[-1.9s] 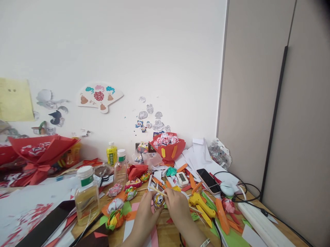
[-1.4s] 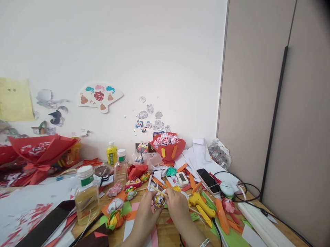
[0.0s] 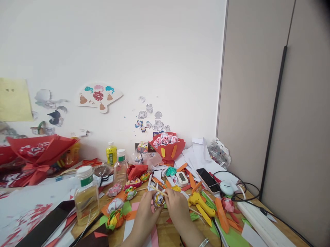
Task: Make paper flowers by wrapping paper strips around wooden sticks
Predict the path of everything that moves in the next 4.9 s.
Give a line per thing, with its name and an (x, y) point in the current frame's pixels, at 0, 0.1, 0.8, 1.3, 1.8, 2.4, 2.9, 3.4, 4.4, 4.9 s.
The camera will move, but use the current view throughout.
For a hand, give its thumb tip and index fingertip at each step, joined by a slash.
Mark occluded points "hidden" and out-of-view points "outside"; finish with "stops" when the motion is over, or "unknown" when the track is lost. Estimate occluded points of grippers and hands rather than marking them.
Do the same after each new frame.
left hand: (160, 204)/(159, 195) (159, 204)/(160, 196) (159, 204)/(159, 193) (159, 204)/(159, 198) (158, 206)/(160, 196) (159, 205)/(160, 198) (157, 206)/(160, 201) (156, 202)/(158, 187) (158, 207)/(155, 188) (161, 213)/(159, 192)
right hand: (167, 192)/(166, 194) (166, 192)/(166, 195) (165, 192)/(166, 194) (169, 196)/(165, 197) (170, 196)/(166, 198) (169, 195)/(167, 196) (168, 197)/(165, 199) (169, 190)/(165, 191) (166, 192)/(165, 191) (163, 200)/(163, 201)

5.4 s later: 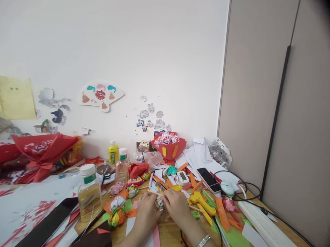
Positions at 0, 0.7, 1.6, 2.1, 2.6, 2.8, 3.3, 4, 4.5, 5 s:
left hand: (160, 206)/(162, 199) (161, 204)/(162, 197) (161, 204)/(161, 195) (161, 204)/(161, 194) stops

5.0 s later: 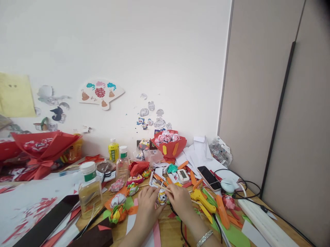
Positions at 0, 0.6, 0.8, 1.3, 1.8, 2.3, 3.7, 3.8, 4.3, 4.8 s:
right hand: (167, 190)/(167, 192) (167, 192)/(166, 193) (168, 191)/(166, 193) (168, 191)/(167, 193) (168, 191)/(167, 192) (169, 192)/(167, 193) (171, 186)/(170, 181) (170, 187)/(169, 184) (168, 187)/(167, 188) (167, 190)/(165, 192)

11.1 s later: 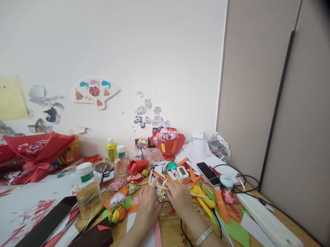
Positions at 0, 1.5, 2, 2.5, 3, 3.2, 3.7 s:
thin wooden stick: (164, 188) (165, 188) (165, 189) (165, 188) (164, 189) (164, 190) (172, 182)
right hand: (168, 188)/(166, 188) (168, 188)/(167, 190) (169, 188)/(167, 191) (169, 188)/(166, 189) (169, 188)/(166, 191) (168, 190)/(164, 191) (175, 187)/(172, 181)

